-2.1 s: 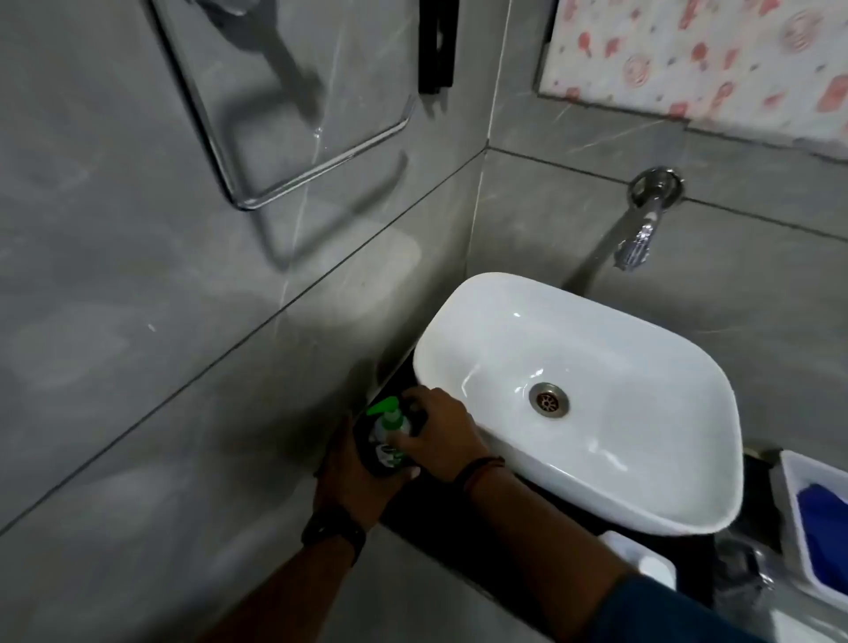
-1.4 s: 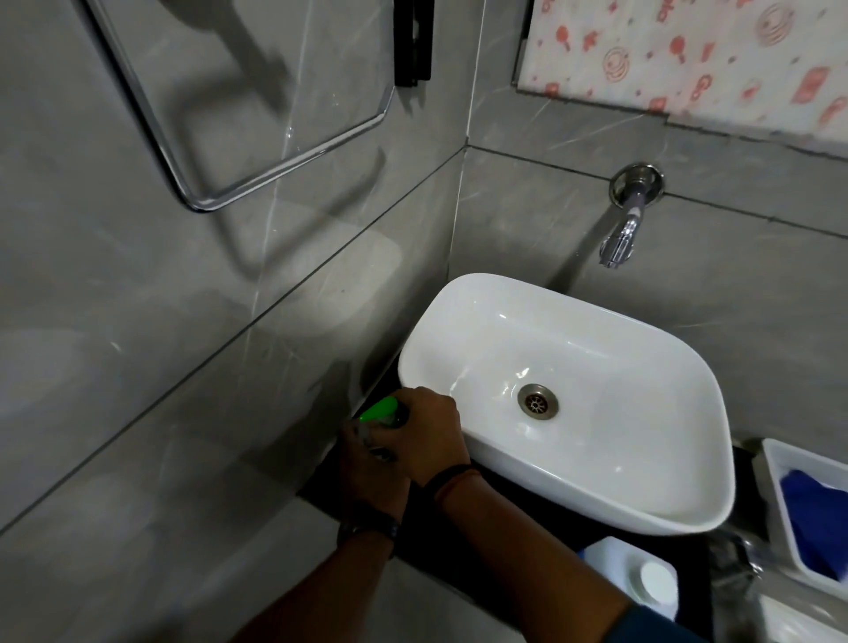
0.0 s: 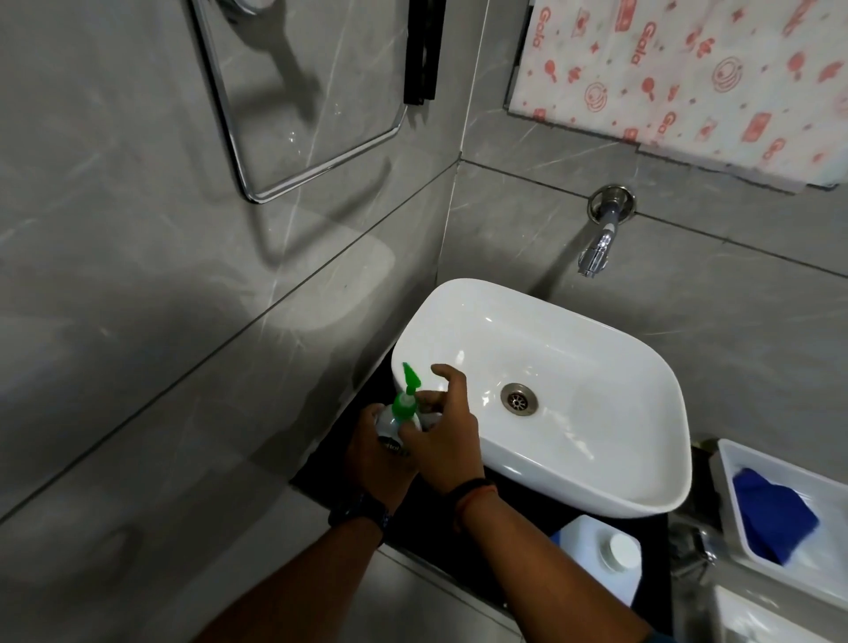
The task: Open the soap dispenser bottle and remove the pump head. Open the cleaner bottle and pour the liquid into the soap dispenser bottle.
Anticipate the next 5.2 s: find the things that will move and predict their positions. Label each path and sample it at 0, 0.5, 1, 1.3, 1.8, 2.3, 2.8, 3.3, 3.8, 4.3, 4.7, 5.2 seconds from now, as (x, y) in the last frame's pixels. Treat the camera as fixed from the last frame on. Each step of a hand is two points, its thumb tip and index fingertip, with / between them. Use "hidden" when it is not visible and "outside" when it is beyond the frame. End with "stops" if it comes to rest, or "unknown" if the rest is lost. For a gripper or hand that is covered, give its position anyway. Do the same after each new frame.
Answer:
clear Dettol soap bottle: (395, 430) (387, 420) (377, 427) (361, 441) (355, 444) stops
green pump head: (407, 399) (401, 394) (441, 362) (454, 381) (409, 476) stops
bottle of blue cleaner: (598, 561) (598, 561) (598, 561) (598, 561) (598, 561) (598, 561) (598, 561) (610, 573) (606, 564) (613, 564) (592, 559) (586, 555)
small white bottle cap: (621, 552) (621, 552) (621, 552) (621, 552) (621, 552) (621, 552) (623, 552) (625, 553) (644, 553) (645, 543) (519, 529) (511, 550)
left hand: (416, 432)/(387, 410) (410, 425)/(382, 402) (406, 446)/(368, 412) (392, 457)/(355, 424) (385, 460)/(346, 422) (381, 455)/(324, 406) (538, 491)/(504, 435) (633, 573)/(636, 532) (656, 616)/(607, 553) (655, 563)/(638, 523) (521, 540)/(519, 512) (516, 562)/(485, 529)
right hand: (395, 415)/(426, 369) (382, 408)/(408, 373) (425, 371)/(436, 350) (442, 385)/(444, 369) (434, 503)/(429, 487) (412, 466)/(423, 441) (635, 518)/(638, 478) (602, 624)/(613, 534) (601, 599)/(612, 540) (596, 599)/(610, 533) (589, 599)/(606, 531) (583, 596)/(600, 530)

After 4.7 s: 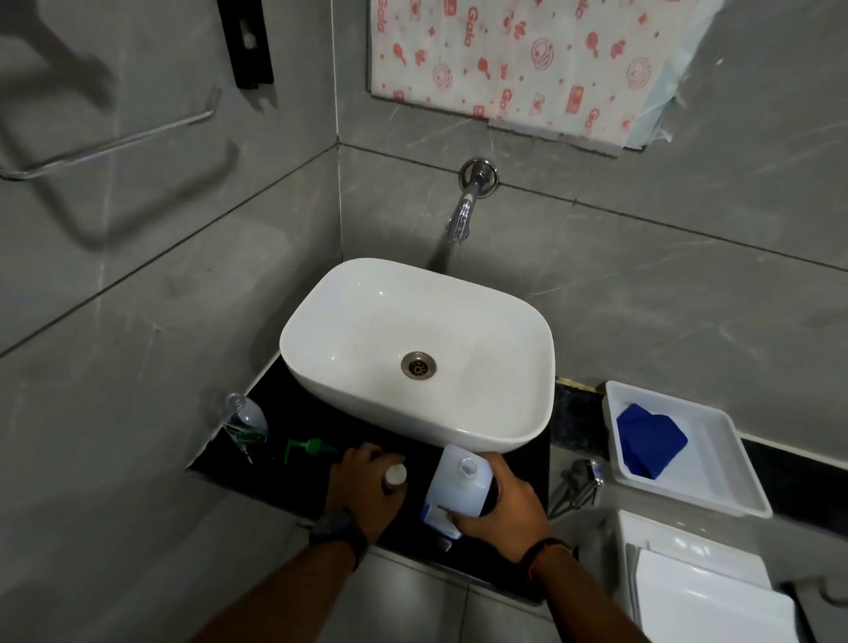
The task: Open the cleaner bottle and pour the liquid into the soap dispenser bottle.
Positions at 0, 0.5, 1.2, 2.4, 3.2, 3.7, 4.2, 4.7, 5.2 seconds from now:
clear Dettol soap bottle: (245, 423) (245, 423) (247, 419) (454, 127) (583, 95) (595, 101) stops
bottle of blue cleaner: (457, 489) (455, 487) (451, 484) (705, 48) outside outside outside outside outside
small white bottle cap: (395, 475) (393, 494) (390, 495) hidden hidden hidden hidden hidden hidden
left hand: (404, 486)/(403, 462) (403, 506)/(379, 484) (284, 427)/(233, 401) (538, 155)/(424, 86) (696, 151)/(541, 28) (709, 160)/(555, 28) (711, 162)/(547, 25) (715, 157)/(546, 15) (709, 161)/(544, 15)
right hand: (449, 521)/(466, 463) (446, 520)/(463, 463) (441, 512)/(462, 460) (659, 8)/outside (795, 75)/outside (819, 58)/outside (846, 56)/outside outside outside

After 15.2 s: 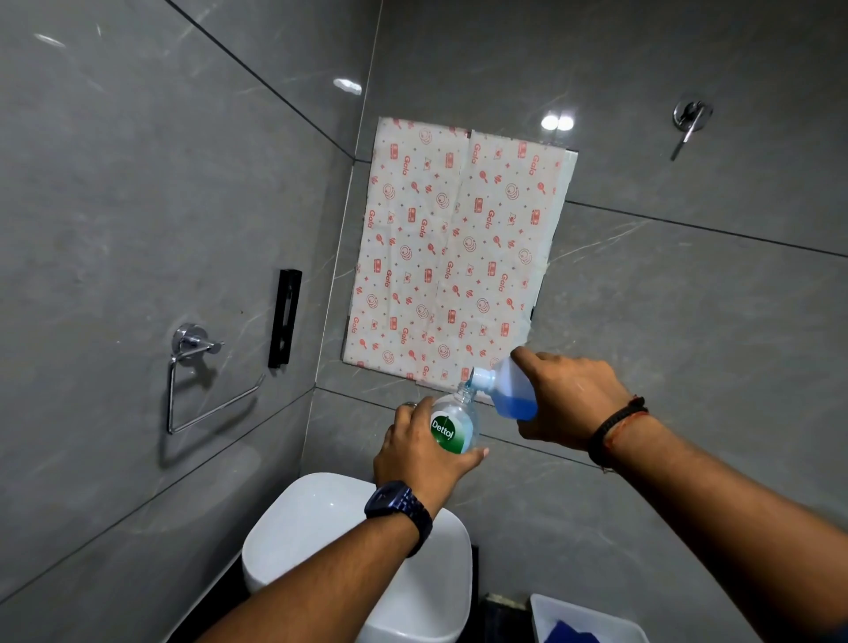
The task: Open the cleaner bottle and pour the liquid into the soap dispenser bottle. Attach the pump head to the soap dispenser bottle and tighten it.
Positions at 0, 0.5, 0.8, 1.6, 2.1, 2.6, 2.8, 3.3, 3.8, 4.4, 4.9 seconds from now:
clear Dettol soap bottle: (452, 427) (458, 428) (459, 428) (458, 431) (459, 430) (386, 470) (311, 532) (206, 635) outside outside outside
green pump head: hidden hidden hidden hidden hidden hidden hidden outside outside outside (252, 639)
bottle of blue cleaner: (517, 392) (522, 394) (522, 395) (522, 397) (522, 397) (497, 474) (440, 539) outside outside outside outside
left hand: (490, 446)/(436, 398) (496, 449)/(441, 400) (496, 450)/(442, 402) (495, 454)/(440, 404) (494, 452)/(439, 403) (420, 486)/(378, 445) (343, 554)/(306, 513) outside/(209, 624) outside/(206, 631) outside/(207, 628) outside/(191, 629)
right hand: (521, 415)/(514, 359) (525, 420)/(518, 360) (527, 421)/(519, 361) (525, 423)/(518, 363) (525, 423)/(516, 364) (474, 460)/(504, 432) (428, 536)/(461, 515) outside/(403, 642) outside outside outside/(267, 629)

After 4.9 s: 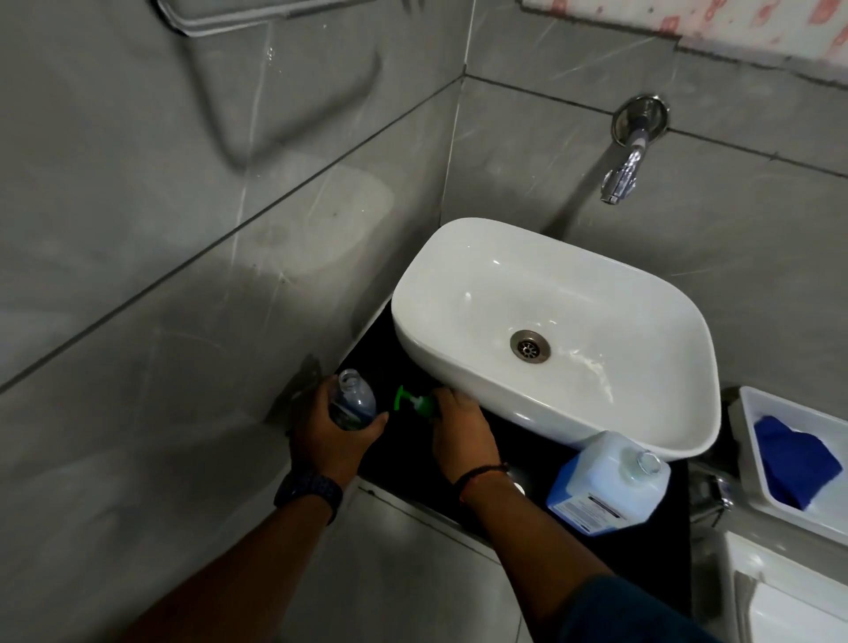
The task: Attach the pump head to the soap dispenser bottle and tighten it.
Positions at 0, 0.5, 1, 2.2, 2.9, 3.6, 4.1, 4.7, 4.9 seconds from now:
clear Dettol soap bottle: (352, 402) (419, 372) (526, 341) (605, 321) (616, 320) (598, 317) (579, 315) (541, 308) (477, 317)
green pump head: (420, 403) (576, 190) (591, 225) (731, 223) (734, 228) (697, 220) (675, 210) (609, 220) (505, 255)
left hand: (390, 417)/(349, 385) (460, 406)/(409, 349) (578, 384)/(508, 287) (667, 371)/(583, 252) (685, 367)/(592, 254) (661, 363)/(574, 251) (637, 362)/(559, 254) (587, 347)/(517, 250) (522, 358)/(453, 275)
right hand: (443, 416)/(435, 392) (528, 219)/(565, 149) (559, 271)/(572, 213) (642, 267)/(762, 145) (665, 257)/(799, 123) (634, 255)/(754, 130) (601, 253)/(724, 164) (559, 258)/(646, 220) (506, 278)/(553, 261)

